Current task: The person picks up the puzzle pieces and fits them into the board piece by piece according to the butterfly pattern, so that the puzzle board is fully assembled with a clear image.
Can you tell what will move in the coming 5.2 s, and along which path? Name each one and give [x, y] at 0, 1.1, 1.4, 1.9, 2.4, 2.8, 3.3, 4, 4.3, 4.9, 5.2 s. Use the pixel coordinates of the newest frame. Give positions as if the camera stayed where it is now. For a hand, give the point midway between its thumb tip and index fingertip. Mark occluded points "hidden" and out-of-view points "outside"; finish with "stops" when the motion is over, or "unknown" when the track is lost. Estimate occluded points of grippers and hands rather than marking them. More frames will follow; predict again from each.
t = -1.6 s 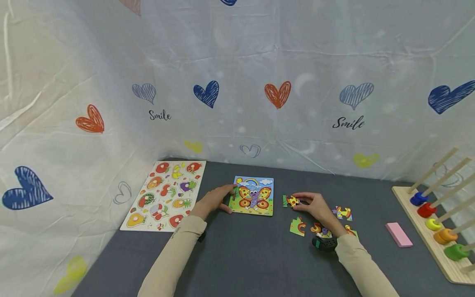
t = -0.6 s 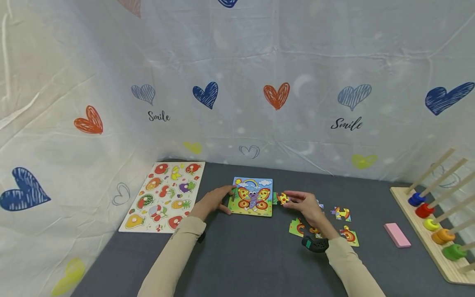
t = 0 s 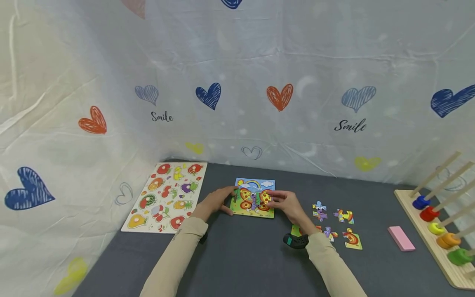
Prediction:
green and yellow wing puzzle piece: [263, 198] [242, 194] stops
right hand: [266, 198] [243, 195] [243, 195] [242, 195] [243, 195] [243, 196] [244, 195] [243, 196] [245, 195] [253, 193] [271, 193]

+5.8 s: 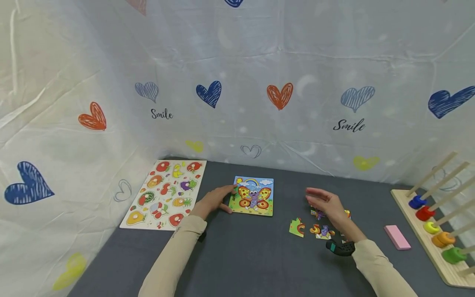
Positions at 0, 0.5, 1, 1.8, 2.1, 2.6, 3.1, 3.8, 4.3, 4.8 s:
purple butterfly face puzzle piece: [318, 214] [318, 214] [318, 208] [313, 206] [311, 206] [311, 205] [312, 203] [313, 201] [300, 196] [285, 191]
right hand: [307, 194] [323, 203] [323, 209] [315, 203] [315, 204] [313, 207] [313, 204] [315, 200] [304, 196] [289, 191]

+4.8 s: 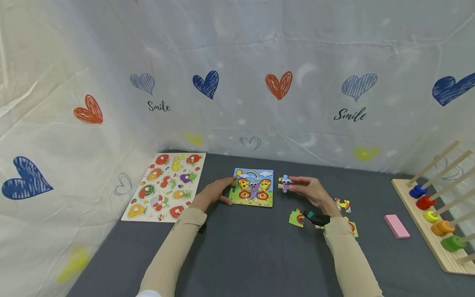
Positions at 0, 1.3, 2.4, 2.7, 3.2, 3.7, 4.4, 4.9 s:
purple butterfly face puzzle piece: [285, 183] [255, 186] stops
right hand: [289, 183] [257, 184] stops

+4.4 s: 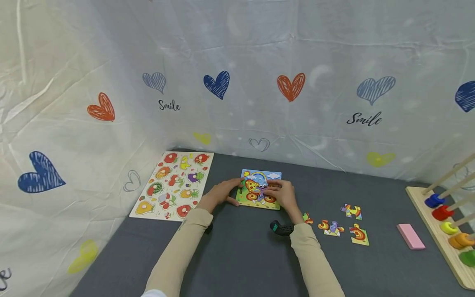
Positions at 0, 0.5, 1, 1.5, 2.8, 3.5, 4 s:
right hand: [263, 186] [261, 186] [260, 186] [260, 187] [265, 184] [313, 183] [350, 194]

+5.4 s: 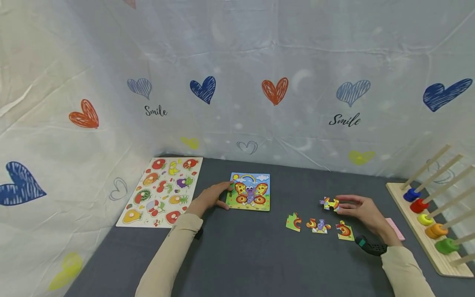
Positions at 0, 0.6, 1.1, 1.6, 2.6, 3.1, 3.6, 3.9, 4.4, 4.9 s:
yellow wing puzzle piece with purple tab: [330, 204] [309, 198] [288, 192] [274, 189] [262, 188] stops
right hand: [336, 205] [314, 198] [294, 192] [279, 188] [263, 188] [262, 190] [262, 187] [261, 189] [284, 187] [302, 212]

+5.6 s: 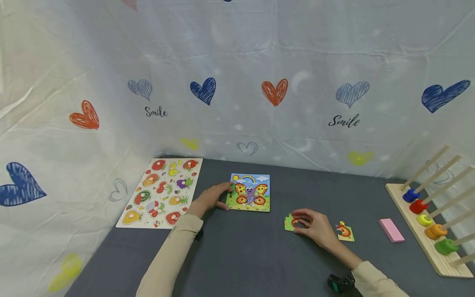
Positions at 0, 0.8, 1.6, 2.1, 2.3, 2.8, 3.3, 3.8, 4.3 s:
green corner puzzle piece: [292, 223] [285, 222] [271, 214] [256, 205] [250, 202] [234, 199] stops
right hand: [291, 224] [286, 223] [273, 215] [258, 205] [253, 202] [240, 199] [236, 199] stops

